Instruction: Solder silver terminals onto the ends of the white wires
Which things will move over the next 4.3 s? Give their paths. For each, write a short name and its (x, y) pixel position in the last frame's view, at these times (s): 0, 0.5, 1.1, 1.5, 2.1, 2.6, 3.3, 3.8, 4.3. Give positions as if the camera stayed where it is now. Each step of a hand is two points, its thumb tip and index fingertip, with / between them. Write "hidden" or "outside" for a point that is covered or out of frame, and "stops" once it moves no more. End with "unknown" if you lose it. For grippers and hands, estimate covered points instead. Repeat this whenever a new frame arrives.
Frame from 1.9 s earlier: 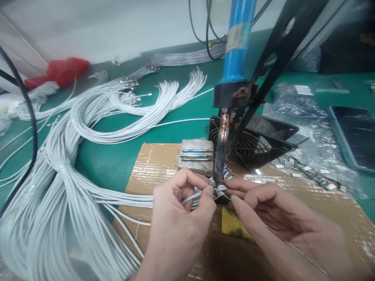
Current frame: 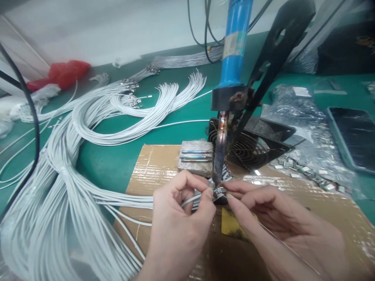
white wire with silver terminal: (190, 200) (191, 200) (192, 201) (193, 203) (193, 201) (192, 200) (192, 200) (193, 201) (199, 227)
thin solder wire: (282, 244) (281, 246) (280, 249) (279, 252) (279, 250) (279, 249) (280, 249) (279, 249) (297, 231)
left hand: (212, 191)/(211, 198) (210, 190)/(209, 197) (213, 192)/(210, 199) (210, 190)/(208, 198) (215, 188)/(210, 195) (216, 187)/(210, 192) (215, 187)/(209, 192) (214, 190)/(210, 196) (224, 214)/(218, 226)
right hand: (230, 200)/(240, 216) (228, 201)/(237, 217) (227, 202)/(237, 219) (231, 205)/(235, 210) (228, 204)/(234, 215) (228, 205)/(232, 213) (227, 204)/(233, 214) (228, 205)/(234, 215) (290, 214)/(254, 215)

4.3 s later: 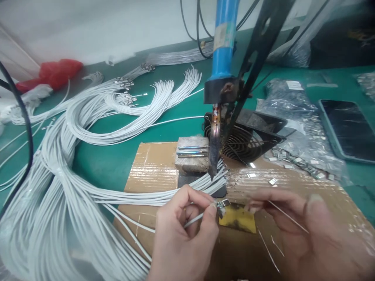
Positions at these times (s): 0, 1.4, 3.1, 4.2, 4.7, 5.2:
white wire with silver terminal: (196, 219) (214, 244) hidden (185, 217) hidden hidden
thin solder wire: (288, 217) (340, 279) (287, 213) (301, 242) hidden hidden
yellow sponge: (237, 218) (237, 218) (210, 187) (219, 206) (234, 215) (232, 209)
left hand: (220, 206)/(214, 217) (211, 247)/(207, 258) unknown
right hand: (282, 202)/(249, 205) (273, 211)/(260, 214) (223, 184)/(231, 183) (231, 204)/(235, 198) (253, 215)/(256, 201) (373, 247)/(287, 225)

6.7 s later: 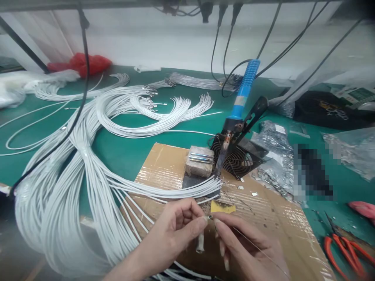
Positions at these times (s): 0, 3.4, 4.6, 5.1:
white wire with silver terminal: (205, 219) (189, 252) (191, 217) (191, 217)
thin solder wire: (255, 246) outside hidden hidden
orange-handled scissors: (345, 246) (242, 280) hidden hidden
bundle of white wires: (155, 192) (155, 192) (153, 193) (166, 201)
left hand: (213, 217)/(202, 228) (212, 250)/(213, 255) (176, 200)/(177, 195) (178, 208)/(173, 215)
right hand: (214, 221)/(210, 216) (226, 274)/outside unknown

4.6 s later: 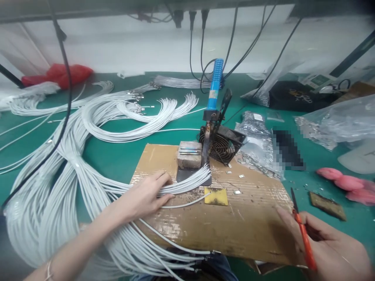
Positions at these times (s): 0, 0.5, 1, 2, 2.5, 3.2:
thin solder wire: hidden hidden hidden (239, 242) (246, 246) (245, 260)
orange-handled scissors: hidden hidden (280, 236) (218, 223) (225, 230) (212, 238)
bundle of white wires: (149, 190) (163, 194) (185, 221) (172, 209) stops
left hand: (171, 193)/(173, 189) (174, 198)/(170, 206) (204, 229)/(201, 231) (189, 211)/(183, 212) (193, 210)/(188, 218) (191, 212)/(185, 223)

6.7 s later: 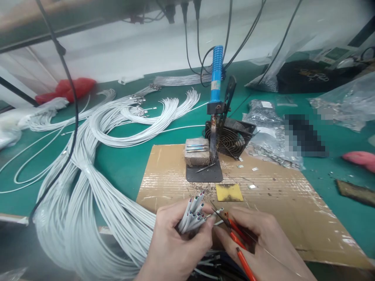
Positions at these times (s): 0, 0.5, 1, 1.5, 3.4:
thin solder wire: (280, 262) (282, 263) (284, 264) (284, 264) (274, 257)
bundle of white wires: (190, 218) (190, 218) (192, 218) (197, 219) (187, 204)
left hand: (208, 216)/(214, 222) (207, 216)/(215, 222) (207, 215)/(214, 223) (208, 214)/(214, 222) (211, 203)/(206, 223)
right hand: (218, 230)/(233, 249) (218, 229)/(229, 247) (223, 234)/(231, 254) (231, 231)/(250, 245) (215, 228)/(236, 247)

